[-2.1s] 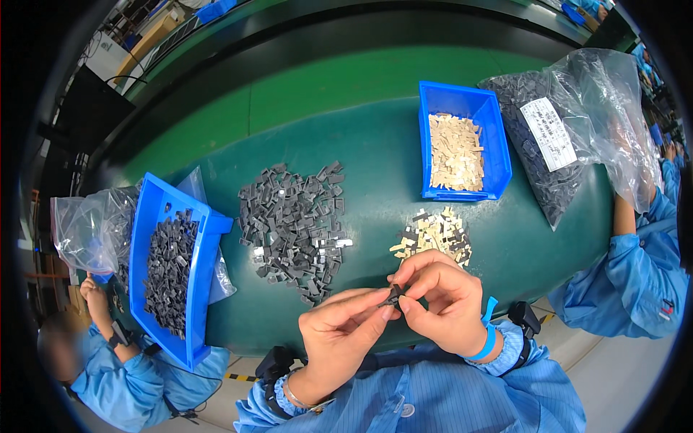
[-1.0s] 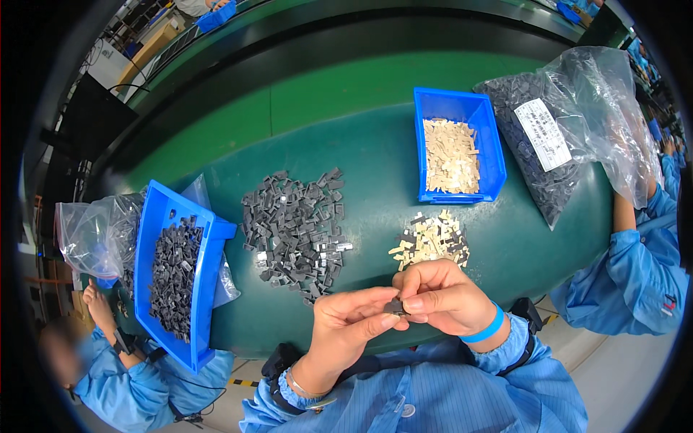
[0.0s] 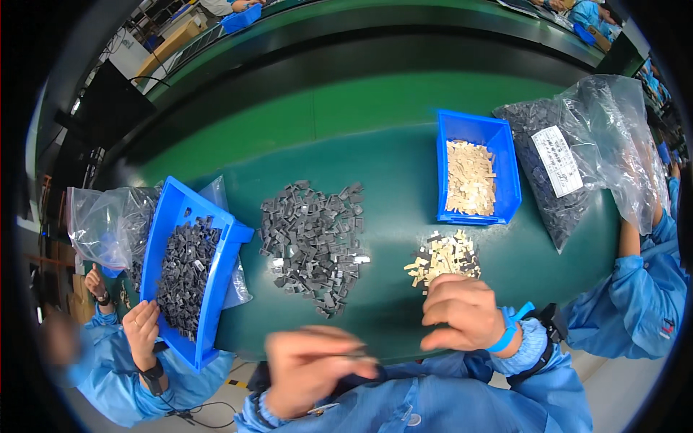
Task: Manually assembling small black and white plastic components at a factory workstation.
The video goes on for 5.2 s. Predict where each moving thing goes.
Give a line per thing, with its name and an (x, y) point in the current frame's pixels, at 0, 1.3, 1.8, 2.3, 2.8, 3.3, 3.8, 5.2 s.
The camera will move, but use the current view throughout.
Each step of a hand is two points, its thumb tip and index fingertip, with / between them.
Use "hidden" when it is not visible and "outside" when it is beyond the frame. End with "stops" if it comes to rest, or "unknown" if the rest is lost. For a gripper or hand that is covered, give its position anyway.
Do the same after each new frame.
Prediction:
left hand: (340, 363)/(352, 338) (382, 300)/(384, 280) (388, 306)/(392, 287) (392, 306)/(395, 287) (394, 310)/(397, 290) (396, 308)/(400, 286) (407, 293)/(410, 272) (412, 291)/(418, 288)
right hand: (415, 341)/(429, 320) (429, 268)/(431, 263) (499, 183)/(499, 175) (445, 256)/(444, 243) (438, 249)/(442, 237) (435, 259)/(439, 245) (448, 259)/(447, 248) (429, 293)/(430, 280)

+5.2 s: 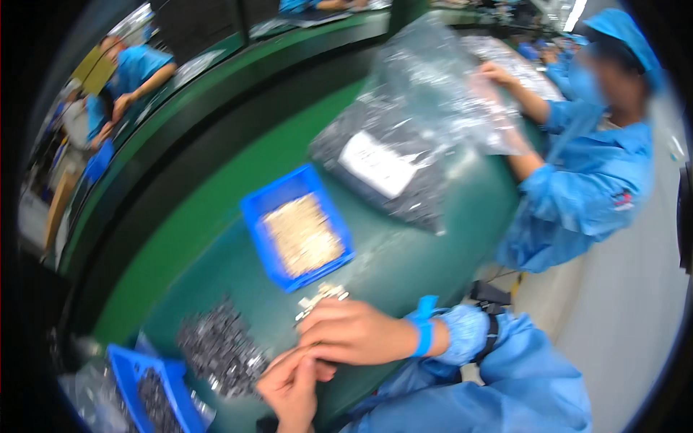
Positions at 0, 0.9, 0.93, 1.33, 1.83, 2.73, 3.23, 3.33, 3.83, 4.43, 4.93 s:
small black adhesive pad with cream backing: hidden (306, 361) (306, 362) (304, 367) (302, 362) (297, 378) (322, 382) (316, 373) (307, 370) (295, 365) (311, 369)
left hand: (308, 355)/(315, 348) (305, 369)/(310, 360) (306, 369)/(308, 358) (299, 371)/(293, 362) (305, 372)/(301, 361) (300, 384)/(298, 387) (322, 388)/(320, 388) (312, 377)/(298, 372) (260, 338)/(251, 329) (292, 374)/(287, 343) (309, 383)/(307, 362)
right hand: (314, 353)/(308, 343) (315, 361)/(311, 358) (315, 362)/(312, 359) (313, 364)/(305, 362) (308, 366)/(303, 362) (322, 274)/(321, 270) (325, 380)/(326, 374) (322, 370)/(323, 365) (312, 333)/(316, 329) (305, 381)/(293, 360) (320, 381)/(310, 368)

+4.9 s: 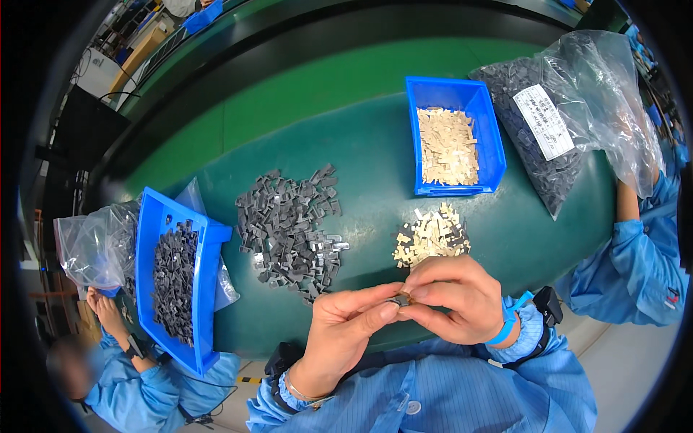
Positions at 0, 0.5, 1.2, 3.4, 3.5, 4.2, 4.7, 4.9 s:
small black adhesive pad with cream backing: (404, 294) (398, 280) (397, 279) hidden hidden hidden hidden hidden
small black plastic part: (400, 301) (392, 288) (392, 289) (398, 290) (397, 293) (404, 300) (401, 303) (366, 335)
right hand: (407, 311)/(415, 293) (407, 289)/(407, 283) (399, 293)/(407, 287) (401, 292)/(409, 273) (400, 292)/(410, 270) (405, 304)/(416, 301) (403, 309)/(418, 300) (401, 311)/(416, 297)

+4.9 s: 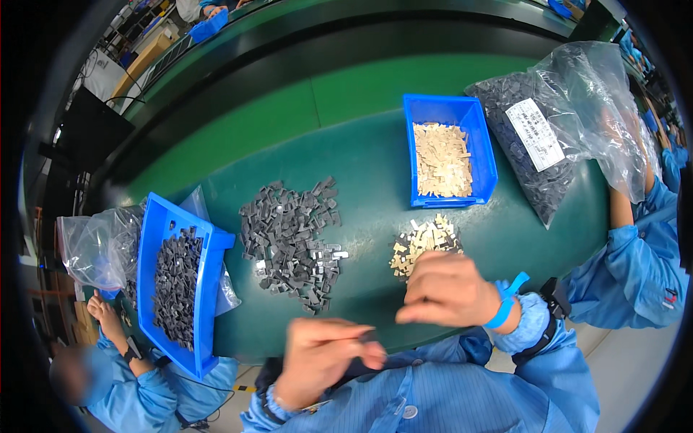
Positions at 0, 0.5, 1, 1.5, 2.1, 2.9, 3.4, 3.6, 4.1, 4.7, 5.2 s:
small black adhesive pad with cream backing: hidden hidden (402, 247) (406, 299) (394, 304) (363, 307) (351, 308) (350, 310) (299, 306) (356, 319) (359, 329)
left hand: (348, 344)/(363, 325) (184, 296)/(160, 271) (381, 285)/(381, 264) (383, 296)/(406, 311) (390, 313)/(394, 304) (360, 317)/(364, 305) (348, 317)/(347, 305) (349, 316)/(348, 302) (292, 315)/(292, 304) (342, 333)/(348, 334) (352, 340)/(359, 341)
right hand: (400, 316)/(415, 303) (410, 255)/(401, 241) (416, 251)/(413, 244) (414, 300)/(410, 290) (406, 311)/(403, 302) (375, 308)/(373, 304) (357, 314)/(352, 311) (356, 314)/(351, 312) (474, 182)/(475, 180) (380, 301)/(382, 294) (371, 333)/(374, 326)

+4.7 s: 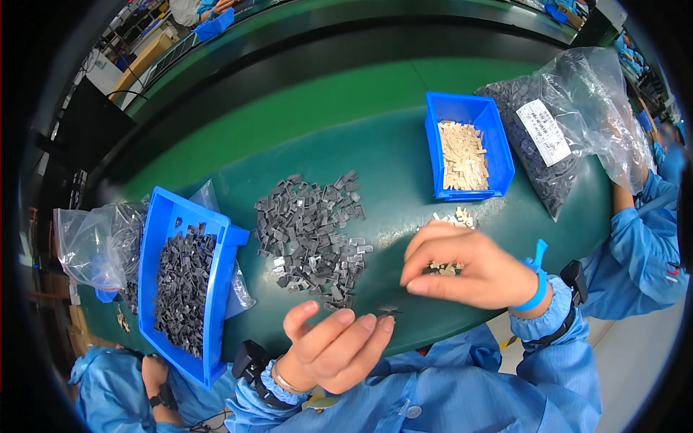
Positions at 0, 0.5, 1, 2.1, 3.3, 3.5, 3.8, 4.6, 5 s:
small black adhesive pad with cream backing: (389, 311) (392, 321) hidden (410, 259) hidden hidden hidden (407, 299) (400, 297)
small black plastic part: hidden hidden hidden (395, 257) hidden hidden hidden (400, 310) (392, 310)
left hand: (373, 327)/(383, 325) (382, 334)/(392, 334) (374, 264)/(371, 258) (382, 272)/(392, 245) (308, 296)/(317, 269) (324, 300)/(327, 268) (338, 304)/(337, 273) (397, 324)/(397, 293) (391, 326)/(393, 294)
right hand: (416, 288)/(416, 281) (407, 322)/(407, 317) (426, 252)/(429, 247) (395, 285)/(408, 263) (399, 285)/(413, 272) (401, 272)/(406, 265) (392, 282)/(392, 281) (415, 314)/(418, 307) (406, 314)/(408, 308)

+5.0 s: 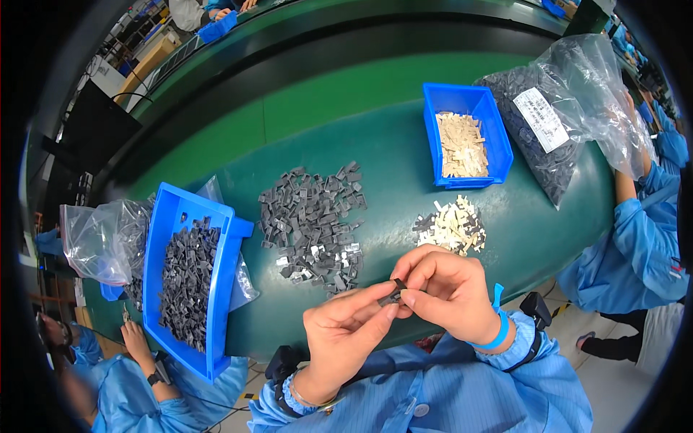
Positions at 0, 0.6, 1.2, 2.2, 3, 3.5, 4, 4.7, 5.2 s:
left hand: (391, 313)/(392, 281) (391, 312)/(390, 284) (383, 318)/(387, 291) (377, 311)/(391, 288) (203, 287)/(192, 259) (375, 294)/(378, 270) (384, 281)/(389, 261) (358, 265)/(361, 245) (408, 254)/(415, 236)
right hand: (404, 301)/(406, 294) (399, 303)/(407, 297) (394, 310)/(396, 295) (394, 302)/(402, 294) (430, 229)/(426, 217) (433, 229)/(431, 225) (433, 232)/(431, 222) (406, 221)/(412, 221) (431, 238)/(423, 235)

